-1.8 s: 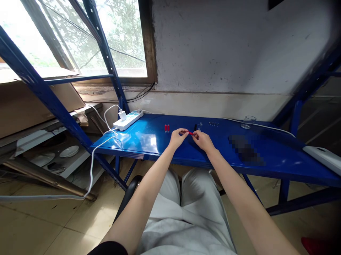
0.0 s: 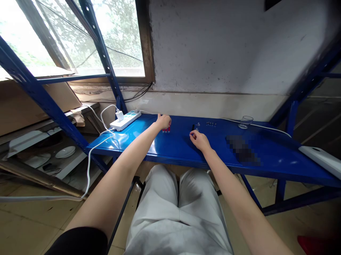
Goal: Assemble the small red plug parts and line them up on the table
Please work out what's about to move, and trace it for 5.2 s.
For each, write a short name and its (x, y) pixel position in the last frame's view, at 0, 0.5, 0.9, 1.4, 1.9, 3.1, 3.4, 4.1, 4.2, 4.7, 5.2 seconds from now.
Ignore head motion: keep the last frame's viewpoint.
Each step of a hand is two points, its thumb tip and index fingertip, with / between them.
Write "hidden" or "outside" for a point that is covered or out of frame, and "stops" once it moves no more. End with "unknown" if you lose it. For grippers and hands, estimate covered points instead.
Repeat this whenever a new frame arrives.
black plug part with clear body: (193, 127) (193, 127) (193, 127) (193, 127) (193, 127) (193, 127) (192, 130) (193, 130) (193, 131) (191, 132) (189, 133)
left hand: (167, 126)/(169, 126) (167, 125)/(169, 127) (168, 126)/(169, 126) (179, 122)/(180, 120) (192, 133)/(195, 122) (182, 132)/(182, 131) (182, 132)/(181, 131) (182, 133)/(182, 132) (181, 133)/(182, 132) (185, 133)/(185, 132) (187, 133)/(186, 132)
right hand: (191, 136)/(190, 136) (191, 136)/(190, 136) (191, 135)/(190, 136) (198, 133)/(197, 134) (200, 136)/(197, 134) (193, 134)/(195, 131) (191, 134)/(190, 134) (198, 129)/(197, 130) (198, 129)/(196, 130) (196, 130)/(194, 130) (193, 136)/(192, 126)

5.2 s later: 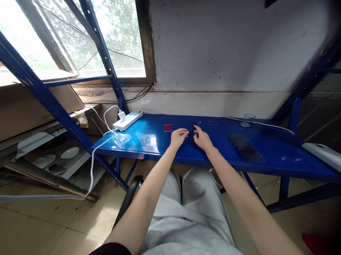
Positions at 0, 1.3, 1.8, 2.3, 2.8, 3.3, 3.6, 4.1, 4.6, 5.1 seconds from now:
black plug part with clear body: (191, 132) (179, 123) (174, 128) stops
left hand: (189, 132)/(188, 131) (177, 121)/(179, 121) (172, 125)/(174, 125) (173, 125)/(174, 125) (173, 125)/(174, 125) (176, 127)/(177, 120) (191, 126)/(194, 119) (195, 131)/(197, 122) (194, 127)/(196, 125) (192, 127)/(192, 128)
right hand: (196, 135)/(194, 125) (194, 135)/(193, 124) (195, 134)/(193, 125) (195, 134)/(193, 125) (195, 134)/(193, 125) (201, 132)/(198, 129) (206, 132)/(204, 129) (202, 134)/(200, 130) (202, 135)/(199, 130) (198, 133)/(198, 129)

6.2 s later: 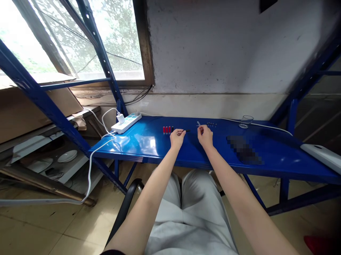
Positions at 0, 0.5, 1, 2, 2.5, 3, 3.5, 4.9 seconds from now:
black plug part with clear body: (200, 126) (193, 129) (193, 129) (191, 129) (190, 129) (191, 130) (193, 128) (177, 129)
left hand: (185, 131)/(184, 131) (183, 131)/(182, 131) (183, 131)/(182, 129) (188, 135)/(187, 126) (189, 135)/(188, 124) (189, 135)/(189, 125) (191, 126)/(191, 126) (173, 126)/(177, 128)
right hand: (199, 129)/(198, 128) (197, 128)/(197, 129) (197, 127)/(197, 129) (196, 129)/(193, 129) (194, 130)/(192, 130) (193, 132)/(192, 129) stops

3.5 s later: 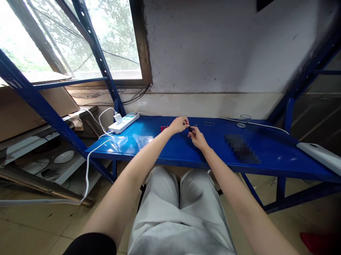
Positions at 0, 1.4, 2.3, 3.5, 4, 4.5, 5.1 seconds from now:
black plug part with clear body: (190, 127) (174, 129) stops
left hand: (188, 126)/(188, 125) (170, 126)/(174, 127) (173, 127)/(175, 127) (177, 132)/(178, 137) (175, 131)/(177, 136) (163, 128)/(166, 132) (162, 128)/(166, 133)
right hand: (189, 133)/(189, 128) (190, 134)/(189, 128) (190, 134)/(189, 128) (191, 134)/(188, 133) (190, 135)/(187, 133) (175, 134)/(177, 133) (172, 133)/(174, 132)

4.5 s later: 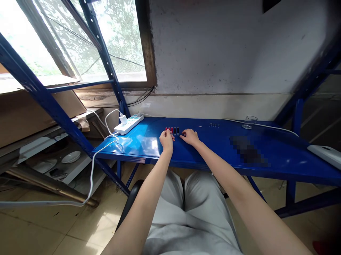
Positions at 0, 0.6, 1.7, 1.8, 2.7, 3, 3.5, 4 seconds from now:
black plug part with clear body: (178, 130) (177, 131) (186, 133) (186, 134) stops
left hand: (168, 129)/(171, 133) (167, 130)/(171, 134) (183, 134)/(183, 132) (183, 134)/(183, 131) (186, 135)/(185, 135) (183, 132)/(183, 139) (182, 131)/(183, 142) (181, 130)/(182, 141)
right hand: (180, 135)/(182, 134) (177, 135)/(179, 133) (191, 134)/(188, 135) (191, 134)/(188, 136) (192, 132)/(191, 137) stops

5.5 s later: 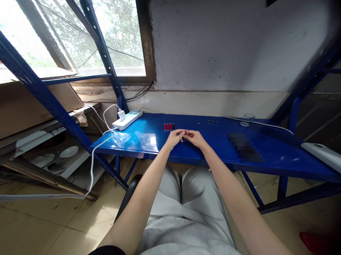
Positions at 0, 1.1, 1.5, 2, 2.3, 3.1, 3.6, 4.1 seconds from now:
black plug part with clear body: (185, 133) (197, 124) stops
left hand: (185, 132)/(187, 131) (182, 132)/(184, 132) (182, 133)/(185, 133) (182, 132)/(184, 133) (182, 133)/(184, 133) (170, 123)/(172, 121) (174, 123)/(174, 121) (174, 126)/(174, 125)
right hand: (183, 136)/(185, 138) (196, 126)/(198, 127) (196, 126)/(197, 127) (197, 127)/(198, 127) (199, 128)/(198, 128) (199, 128)/(196, 126) (196, 130)/(192, 130) (195, 131)/(192, 131)

